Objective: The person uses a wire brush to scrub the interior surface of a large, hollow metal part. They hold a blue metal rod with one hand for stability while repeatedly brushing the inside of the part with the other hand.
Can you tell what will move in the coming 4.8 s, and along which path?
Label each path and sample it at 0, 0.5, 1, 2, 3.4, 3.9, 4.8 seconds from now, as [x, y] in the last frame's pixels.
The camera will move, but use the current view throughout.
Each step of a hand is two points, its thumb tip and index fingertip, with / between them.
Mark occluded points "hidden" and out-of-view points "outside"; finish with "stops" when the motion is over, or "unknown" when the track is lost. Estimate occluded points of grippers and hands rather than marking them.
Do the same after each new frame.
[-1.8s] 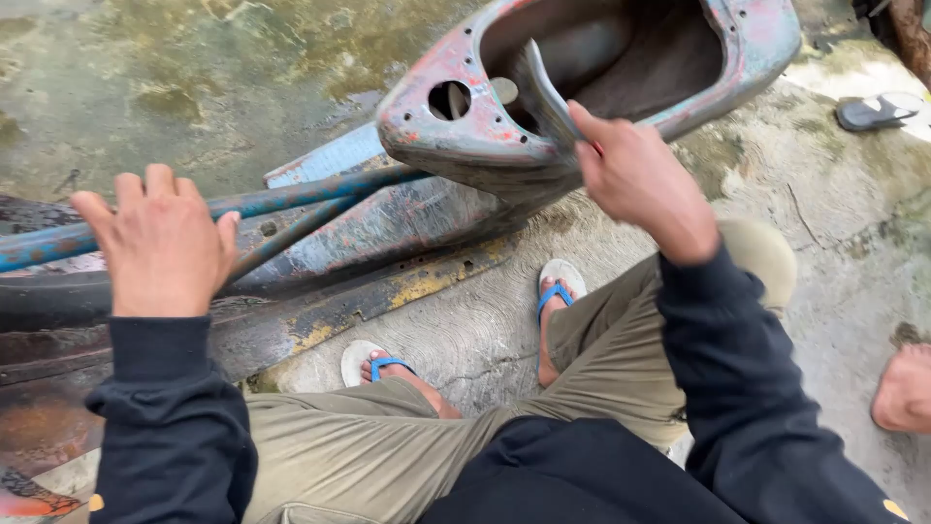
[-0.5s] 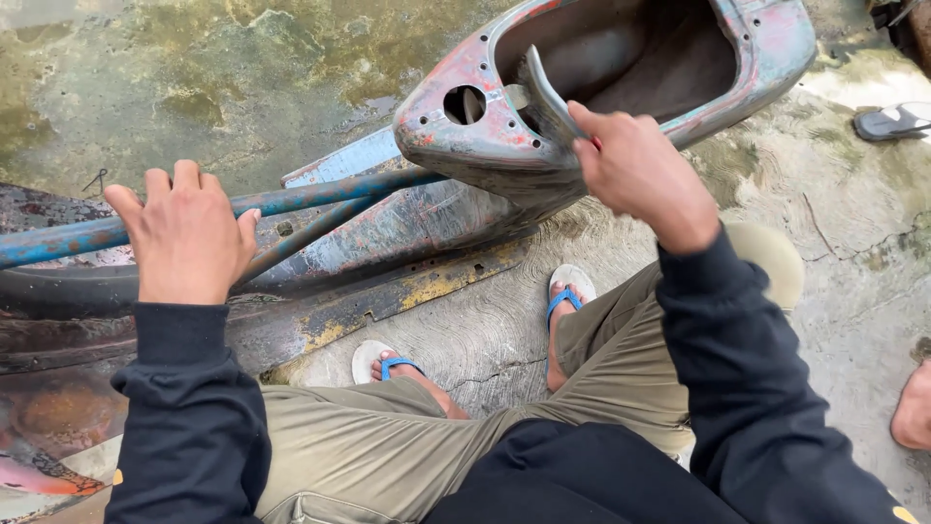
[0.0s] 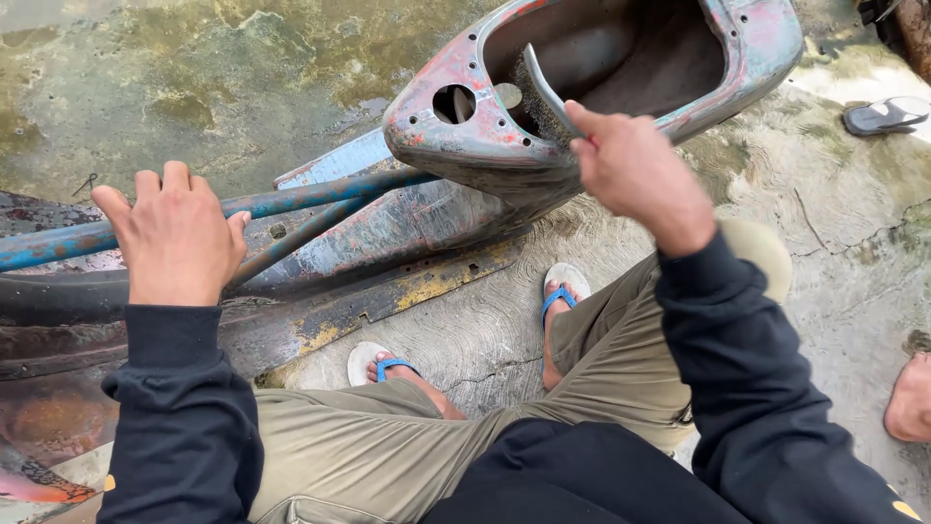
wire brush with red handle: [559, 111] [578, 106] [623, 130] [574, 160] [562, 163] [569, 164] [569, 136]
right hand: [580, 141]/[569, 106] [601, 142]/[586, 107] [648, 163]/[633, 121] [579, 227]/[591, 170] [564, 221]/[579, 175] [570, 227]/[582, 172] [569, 197]/[580, 140]

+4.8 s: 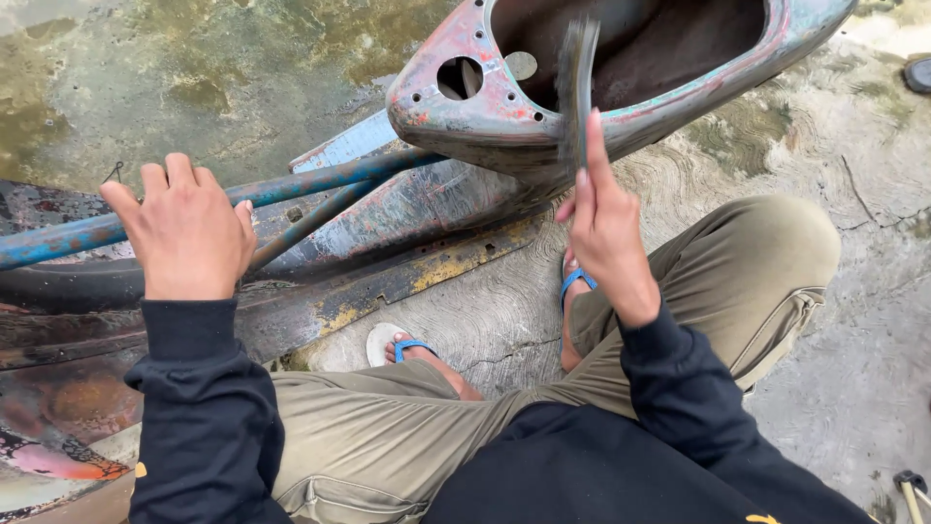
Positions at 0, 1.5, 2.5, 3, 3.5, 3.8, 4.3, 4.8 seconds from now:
wire brush with red handle: [582, 109] [572, 153] [552, 164] [557, 179] [555, 193] [554, 187] [599, 180] [570, 183]
left hand: [242, 205]/[199, 199] [279, 196]/[221, 201] [286, 207]/[226, 201] stops
right hand: [583, 176]/[594, 114] [574, 214]/[588, 149] [562, 220]/[562, 163] [563, 237]/[571, 176] [561, 249]/[570, 190] [565, 242]/[571, 183] [592, 248]/[618, 192] [574, 244]/[589, 183]

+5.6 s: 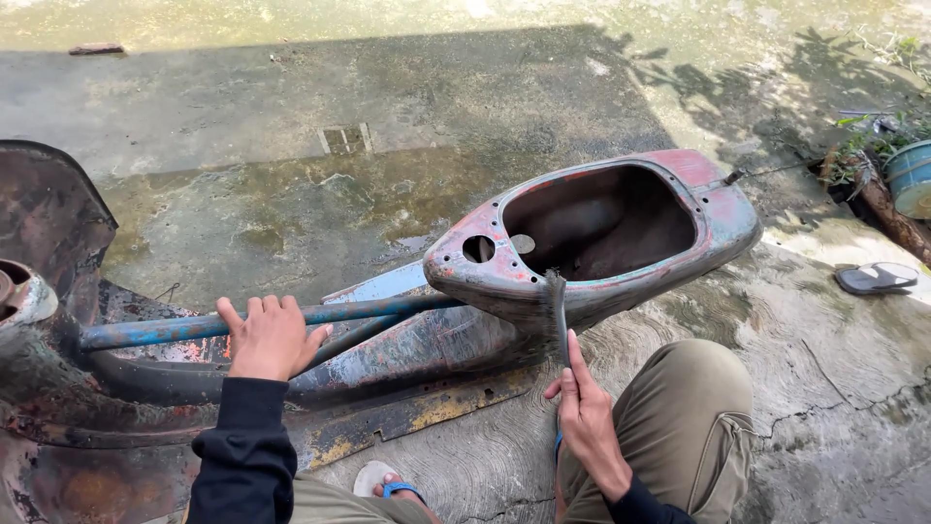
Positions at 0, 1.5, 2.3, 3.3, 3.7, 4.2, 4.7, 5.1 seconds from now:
wire brush with red handle: [561, 332] [566, 279] [581, 325] [570, 286] [566, 268] [567, 254] [569, 253] [570, 287]
right hand: [565, 377]/[575, 333] [574, 325]/[576, 284] [584, 373]/[591, 327] [577, 333]/[575, 287] [566, 314]/[570, 274] [570, 296]/[574, 257] [575, 293]/[576, 259] [577, 329]/[579, 291]

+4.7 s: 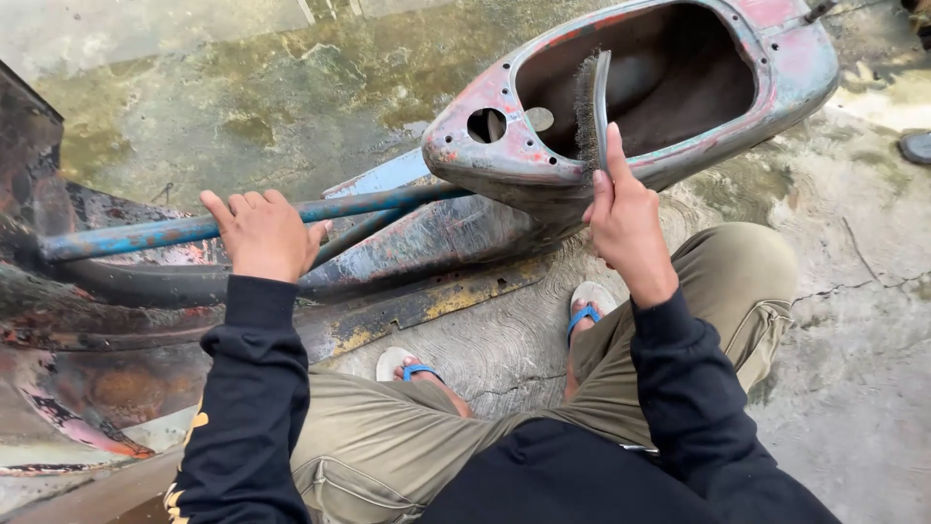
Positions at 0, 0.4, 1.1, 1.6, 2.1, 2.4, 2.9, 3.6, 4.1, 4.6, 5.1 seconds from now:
wire brush with red handle: [598, 124] [595, 167] [584, 129] [585, 202] [599, 198] [618, 131] [610, 135] [588, 142] [553, 169] [539, 135] [582, 88]
right hand: [602, 175]/[606, 132] [601, 218]/[606, 172] [586, 178]/[596, 130] [587, 255]/[590, 209] [604, 252]/[608, 205] [623, 184]/[629, 140] [627, 175]/[614, 142] [608, 183]/[596, 155] [578, 217]/[566, 182] [554, 184]/[552, 140] [593, 129]/[601, 85]

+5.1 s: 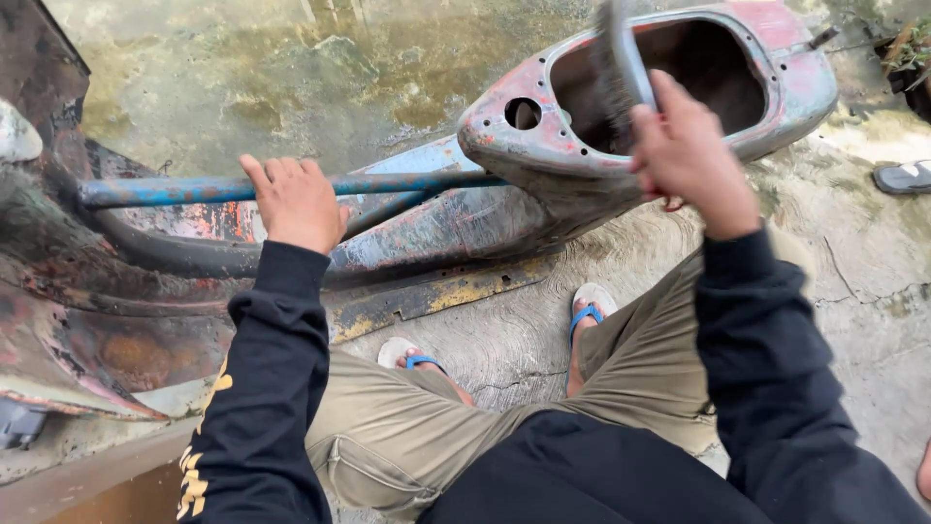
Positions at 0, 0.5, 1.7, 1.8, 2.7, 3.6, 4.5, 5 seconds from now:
wire brush with red handle: [628, 73] [653, 138] [609, 127] [603, 131] [601, 113] [598, 127] [570, 169] [600, 122]
left hand: [349, 207]/[297, 174] [346, 197]/[298, 182] [343, 198]/[295, 193] [343, 196]/[280, 187] [288, 193]/[292, 208] stops
right hand: [638, 111]/[644, 72] [701, 168]/[686, 158] [631, 100]/[679, 111] [628, 99]/[670, 117] [633, 71]/[654, 77] [621, 89]/[647, 96] [601, 124]/[629, 131] [630, 86]/[658, 98]

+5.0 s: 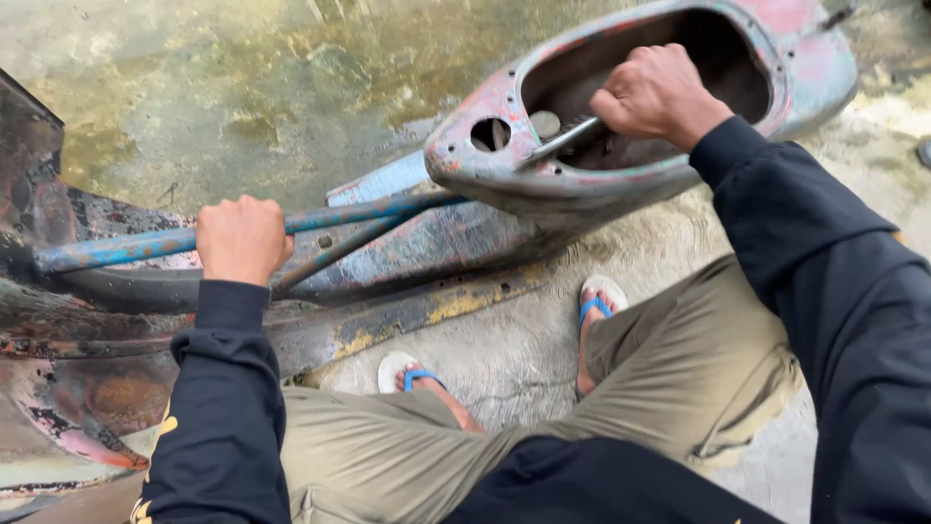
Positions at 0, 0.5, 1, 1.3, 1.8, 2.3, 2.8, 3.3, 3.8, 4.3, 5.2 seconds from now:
wire brush with red handle: [576, 134] [545, 171] [579, 133] [573, 136] [541, 172] [580, 135] [638, 93] [616, 113] [618, 116] [613, 113] [576, 130]
left hand: [264, 226]/[261, 245] [268, 225]/[260, 245] [266, 229]/[263, 245] [266, 230]/[263, 247] [259, 222]/[262, 242] [272, 231]/[262, 245] [272, 235]/[263, 246] [283, 237]/[256, 241] [281, 239]/[255, 240] [273, 233]/[259, 236] [269, 230]/[262, 236]
right hand: [605, 94]/[637, 105] [567, 127]/[595, 134] [608, 89]/[636, 99] [597, 93]/[631, 101] [564, 118]/[595, 124] [605, 92]/[641, 102] [674, 55]/[705, 80] [651, 71]/[693, 96] [642, 73]/[689, 102] [641, 69]/[690, 92] [591, 89]/[635, 104]

